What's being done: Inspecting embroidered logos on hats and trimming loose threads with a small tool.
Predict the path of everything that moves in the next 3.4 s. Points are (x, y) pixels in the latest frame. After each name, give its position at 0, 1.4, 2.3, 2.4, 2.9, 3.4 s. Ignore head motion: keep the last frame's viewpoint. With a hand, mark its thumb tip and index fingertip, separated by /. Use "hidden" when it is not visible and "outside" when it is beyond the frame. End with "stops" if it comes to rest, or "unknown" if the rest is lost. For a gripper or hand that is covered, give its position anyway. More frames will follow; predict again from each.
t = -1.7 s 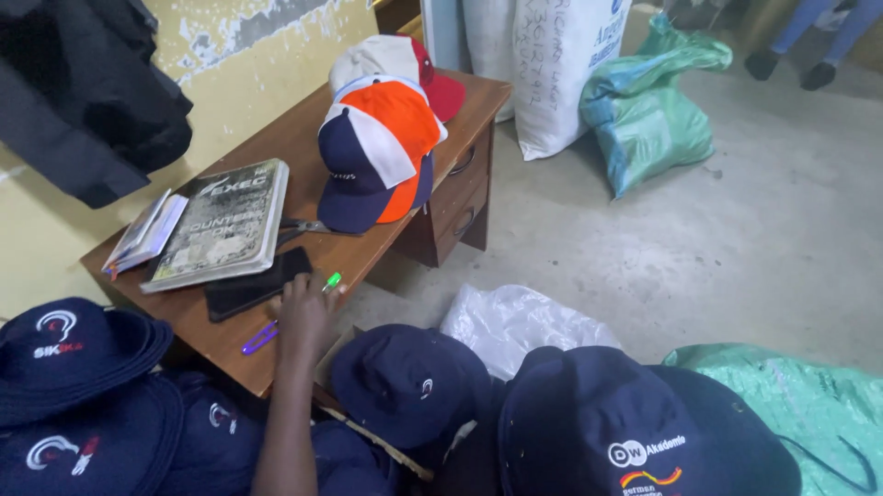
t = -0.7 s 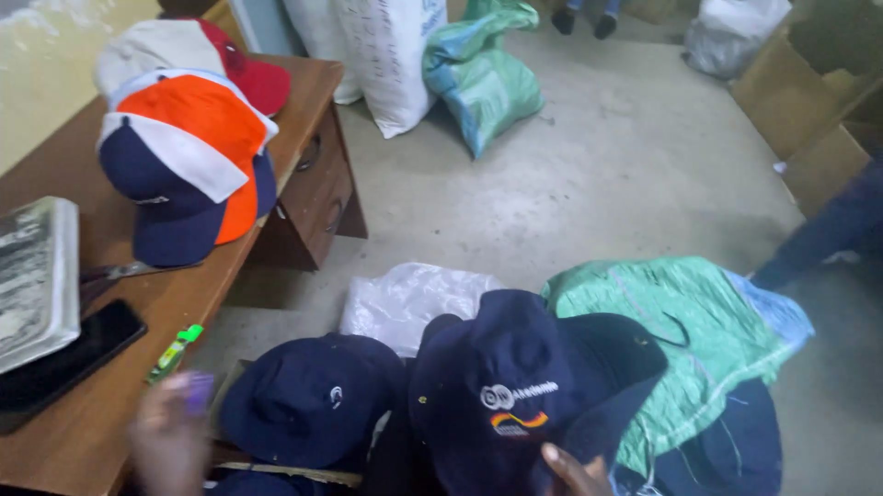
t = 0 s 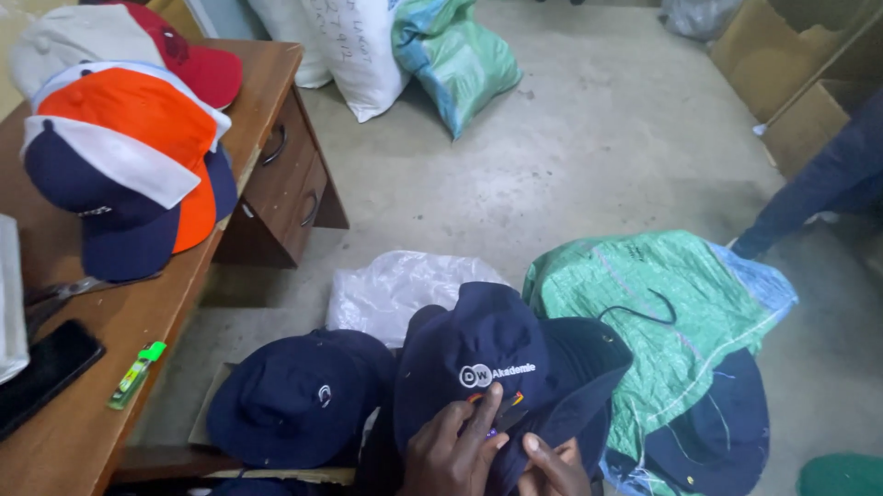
purple thread snips: (490, 434) (502, 443) (509, 440) (508, 439) (507, 431) (505, 427)
left hand: (499, 437)/(497, 391) (507, 448)/(510, 405) (512, 449)/(512, 411) (503, 450)/(512, 409) (499, 436)/(507, 406) (502, 439)/(503, 409)
right hand: (539, 445)/(537, 428) (547, 457)/(545, 413) (548, 453)/(533, 423) (547, 453)/(529, 430) (548, 452)/(528, 433) (549, 453)/(524, 444)

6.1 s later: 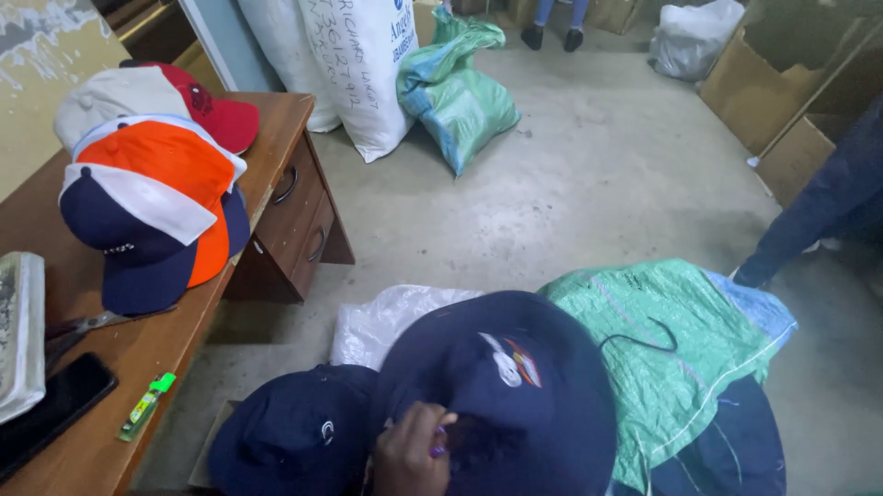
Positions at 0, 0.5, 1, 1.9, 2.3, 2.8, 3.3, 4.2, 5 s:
purple thread snips: (439, 445) (479, 456) (484, 464) (492, 445) (491, 446) (490, 451) stops
navy embroidered bucket hat: (499, 386) (505, 399) (510, 396) (511, 399) (514, 400) (512, 402) stops
left hand: (451, 419)/(446, 416) (486, 450)/(499, 428) (501, 447)/(518, 433) (481, 452)/(493, 410) (482, 456)/(494, 412) (481, 456)/(495, 419) (482, 455)/(495, 418) (482, 457)/(496, 420) (487, 463)/(498, 426)

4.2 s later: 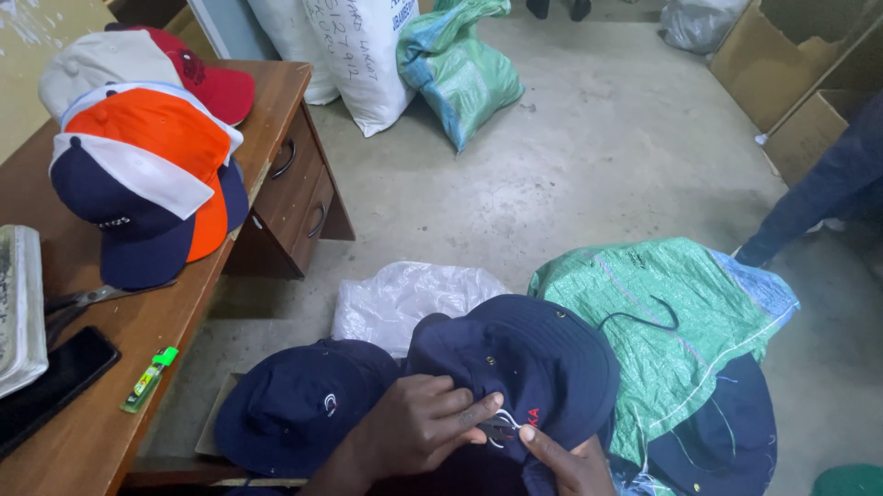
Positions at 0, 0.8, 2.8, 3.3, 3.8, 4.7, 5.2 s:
purple thread snips: (490, 428) (491, 431) hidden (461, 440) (459, 414) (484, 429) (485, 433)
left hand: (483, 435)/(498, 399) (488, 441)/(500, 405) (471, 425)/(452, 379) (492, 435)/(482, 383) (478, 437)/(484, 402) (481, 443)/(490, 411) (481, 444)/(493, 412)

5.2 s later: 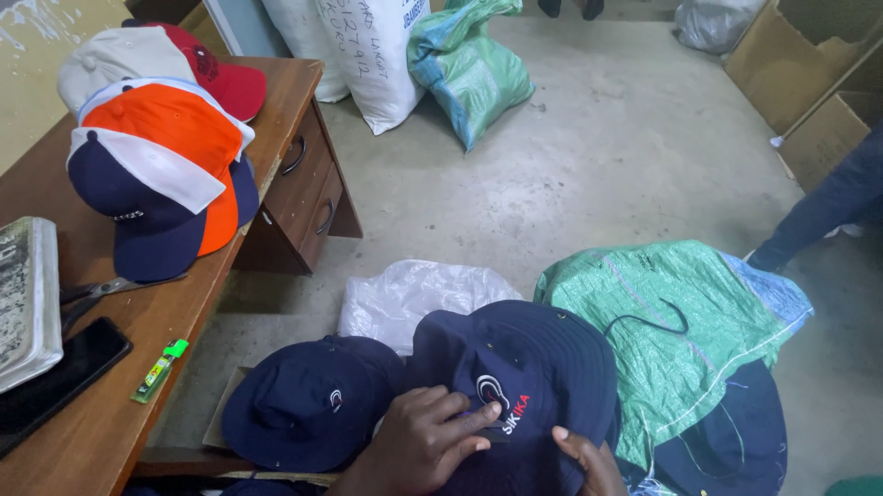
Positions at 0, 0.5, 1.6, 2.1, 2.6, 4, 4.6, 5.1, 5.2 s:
purple thread snips: (487, 430) (488, 433) (434, 414) (293, 378) hidden (476, 406) (498, 419) (477, 377) (490, 380)
navy embroidered bucket hat: (510, 389) (510, 393) (507, 392) (318, 379) (302, 396) stops
left hand: (483, 441)/(495, 410) (488, 443)/(497, 412) (468, 418)/(457, 386) (288, 391)/(288, 369) (384, 373)/(385, 376) (501, 423)/(491, 375) (511, 434)/(507, 391) (503, 398)/(476, 366) (496, 386)/(485, 382)
right hand: (560, 435)/(563, 404) (559, 437)/(557, 419) (544, 448)/(539, 434) (572, 404)/(550, 395) (543, 428)/(544, 407) (550, 469)/(552, 480) (542, 439)/(542, 434) (563, 462)/(559, 480) (566, 454)/(557, 466)

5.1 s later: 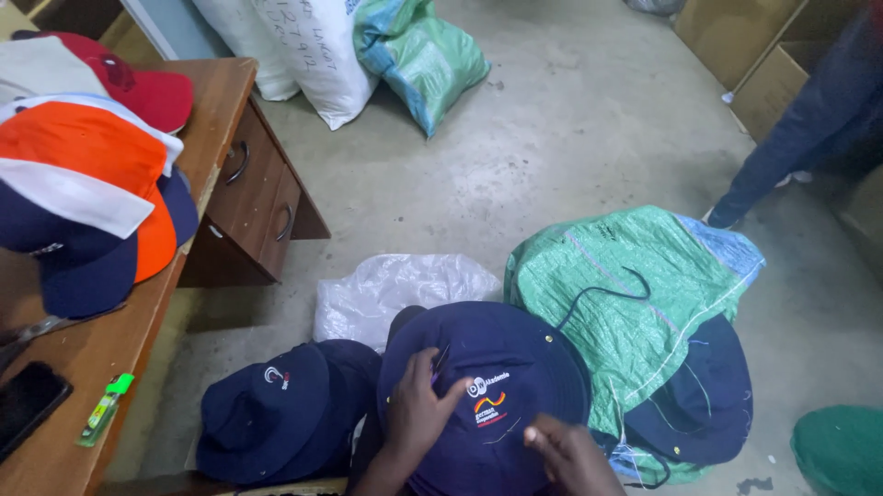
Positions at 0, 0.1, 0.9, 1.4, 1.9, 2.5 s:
purple thread snips: (437, 366) (451, 368) (414, 382) (459, 420) (469, 424) (454, 418)
navy embroidered bucket hat: (483, 393) (485, 395) (498, 370) (483, 372) (493, 372) (491, 371)
left hand: (465, 384)/(435, 356) (457, 373)/(446, 371) (422, 370)/(416, 366) (459, 428)/(455, 393) (467, 437)/(466, 404) (454, 428)/(458, 405)

